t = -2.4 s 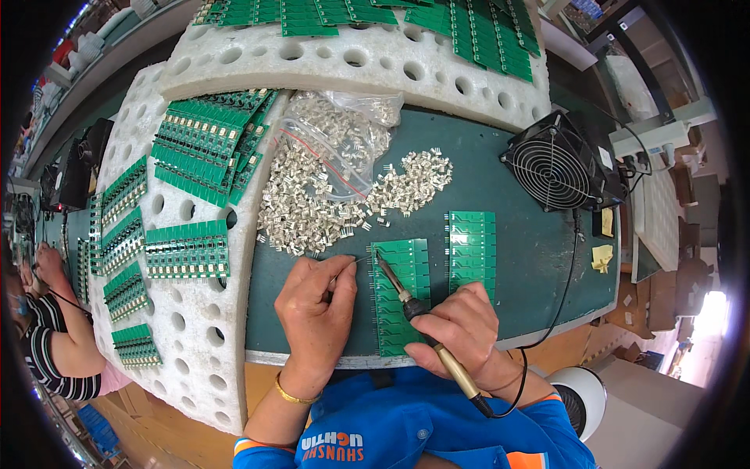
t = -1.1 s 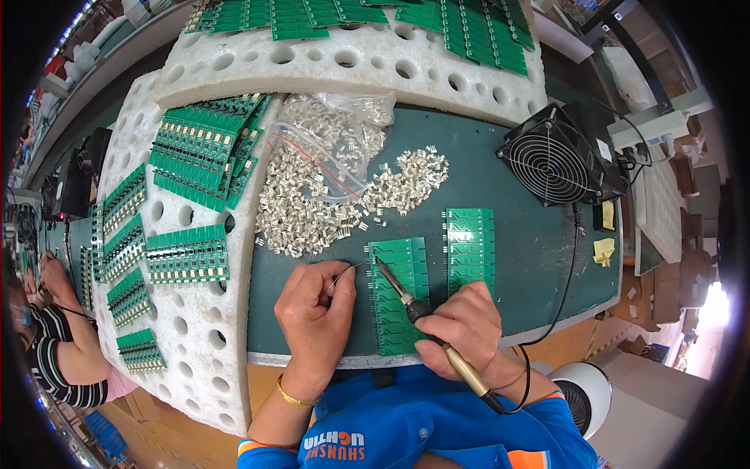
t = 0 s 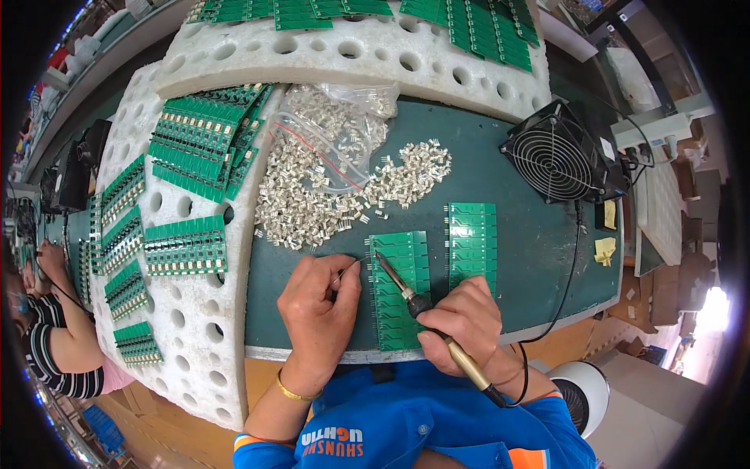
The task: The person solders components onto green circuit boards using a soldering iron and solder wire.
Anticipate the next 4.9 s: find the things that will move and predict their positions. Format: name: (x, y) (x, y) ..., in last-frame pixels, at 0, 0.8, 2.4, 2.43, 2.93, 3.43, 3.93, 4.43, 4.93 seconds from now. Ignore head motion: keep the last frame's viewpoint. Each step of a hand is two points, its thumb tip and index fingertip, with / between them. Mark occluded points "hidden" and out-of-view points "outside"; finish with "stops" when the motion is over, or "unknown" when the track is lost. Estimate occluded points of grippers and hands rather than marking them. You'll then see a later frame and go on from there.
soldering iron with gold handle: (437, 328) (429, 336) (435, 337) (435, 337) (434, 339) (434, 342) stops
thin silver solder wire: (349, 266) hidden (356, 275) (356, 275) (357, 274) stops
right hand: (413, 331)/(424, 316) (402, 348)/(416, 327) (412, 340)/(423, 325) (411, 340)/(423, 325) (412, 341)/(423, 327) (409, 348)/(421, 332) (407, 353)/(420, 335) stops

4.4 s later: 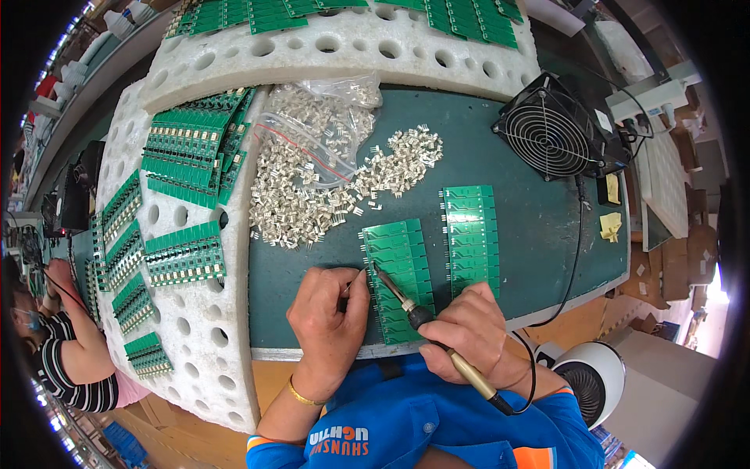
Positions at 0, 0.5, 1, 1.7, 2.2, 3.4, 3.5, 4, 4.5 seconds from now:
thin silver solder wire: (360, 272) (362, 272) (358, 275) (349, 285) (360, 278) (366, 278) stops
left hand: (359, 274)/(354, 280) (360, 274)/(356, 278) (356, 277)/(351, 283) (348, 287)/(341, 294) (356, 286)/(352, 291) (359, 286)/(358, 286) stops
right hand: (413, 346)/(423, 327) (412, 346)/(422, 327) (424, 349)/(434, 331) (428, 348)/(438, 329) (422, 343)/(431, 327) (429, 331)/(435, 324) (429, 331)/(434, 325) (427, 335)/(431, 327) (425, 344)/(430, 331)

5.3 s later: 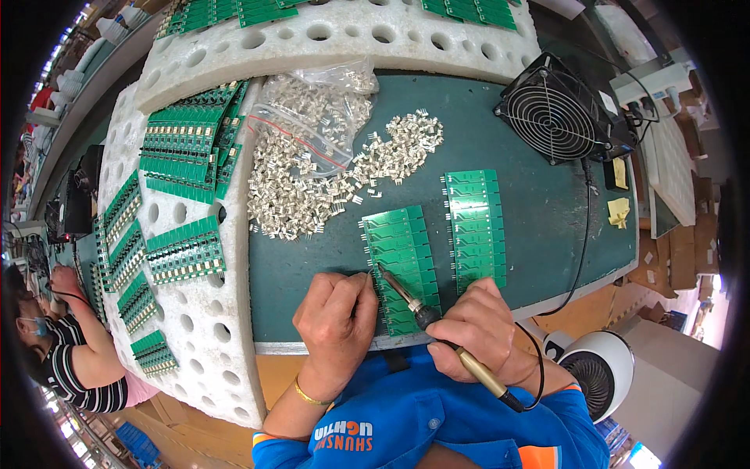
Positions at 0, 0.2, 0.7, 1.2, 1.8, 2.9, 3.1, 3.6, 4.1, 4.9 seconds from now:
soldering iron with gold handle: (446, 338) (446, 338) (451, 341) (455, 343) (452, 338) (455, 332) (452, 338) (447, 347) (445, 351) (433, 356)
thin silver solder wire: (370, 272) (370, 272) (368, 274) (360, 284) (369, 280) (372, 280) stops
left hand: (364, 279)/(362, 280) (364, 279)/(363, 279) (362, 281)/(362, 281) (358, 288)/(354, 293) (365, 288)/(363, 290) (366, 291)/(366, 291) stops
right hand: (424, 343)/(432, 328) (424, 343)/(431, 327) (430, 346)/(437, 332) (433, 345)/(442, 330) (431, 334)/(438, 328) (437, 328)/(442, 326) (436, 333)/(440, 330) (425, 353)/(434, 336) (411, 368)/(432, 340) (402, 378)/(419, 347)

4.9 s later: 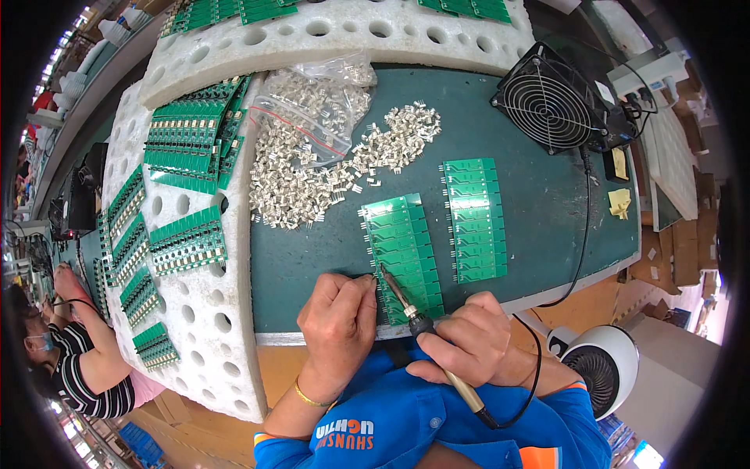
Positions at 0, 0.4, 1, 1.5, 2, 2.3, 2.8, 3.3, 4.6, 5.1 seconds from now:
soldering iron with gold handle: (435, 346) (441, 345) (445, 339) (457, 342) (461, 337) (462, 338) (460, 332) (459, 332) (455, 340) (450, 346)
thin silver solder wire: (375, 274) (375, 275) (371, 275) (368, 278) (360, 287) (370, 288) (374, 286) hidden (375, 285) (376, 286)
left hand: (370, 284)/(369, 279) (369, 285)/(367, 282) (365, 286)/(363, 281) (363, 285)/(361, 284) (353, 292)/(350, 295) (364, 297)/(359, 298) (368, 291)/(362, 296) unknown
right hand: (404, 369)/(420, 336) (413, 359)/(429, 340) (421, 348)/(429, 331) (438, 345)/(444, 333) (440, 344)/(447, 330) (439, 342)/(448, 330) (441, 328)/(449, 322) (441, 325)/(446, 322) (435, 339)/(442, 329) (428, 353)/(438, 337)

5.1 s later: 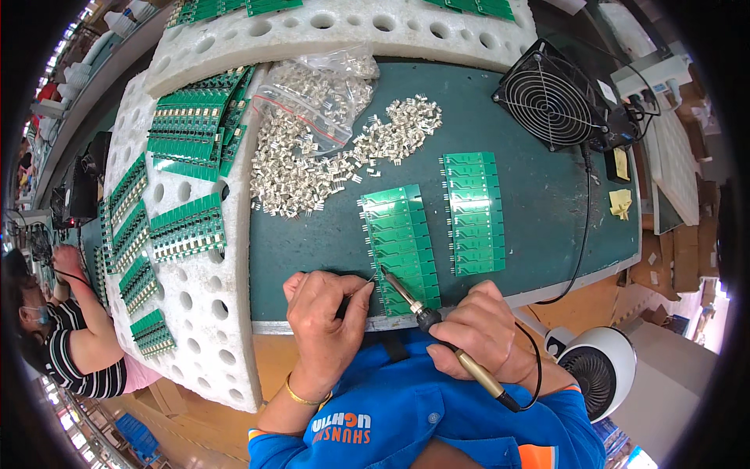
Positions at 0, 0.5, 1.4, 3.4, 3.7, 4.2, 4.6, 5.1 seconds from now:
soldering iron with gold handle: (446, 339) (446, 340) (440, 346) (461, 327) (466, 332) (467, 329) (465, 334) (462, 333)
thin silver solder wire: (373, 277) (373, 279) (376, 280) (369, 276) (366, 279) (339, 289) (368, 288) (374, 285)
right hand: (424, 346)/(434, 329) (420, 349)/(434, 329) (409, 362)/(430, 336) (443, 323)/(446, 318) (449, 329)/(454, 322) (447, 328)/(456, 319) (446, 331)/(453, 325) (442, 328)/(450, 323)

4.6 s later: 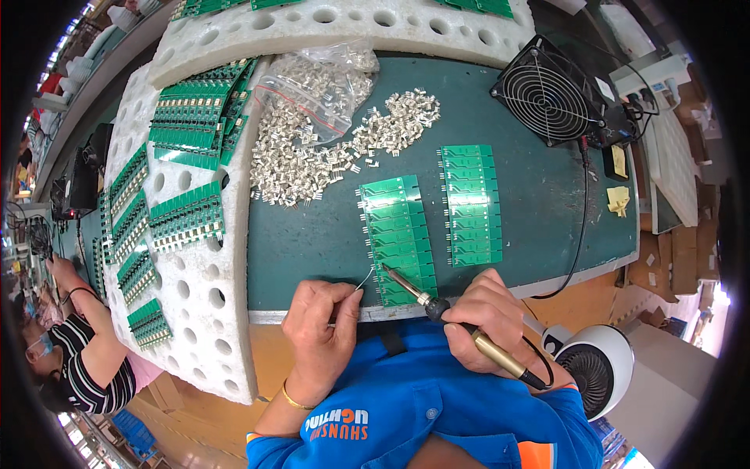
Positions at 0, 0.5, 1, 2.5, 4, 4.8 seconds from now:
soldering iron with gold handle: (462, 326) (458, 324) (456, 325) (447, 341) (450, 344) (456, 342)
left hand: (354, 291)/(348, 292) (361, 290)/(359, 285) (363, 285)/(362, 283) (367, 288)/(366, 286) (353, 290)/(343, 294) (361, 297)/(355, 303)
right hand: (442, 323)/(449, 316) (438, 320)/(446, 314) (436, 318)/(444, 314) (417, 354)/(435, 325) (421, 364)/(440, 332) (428, 354)/(442, 330)

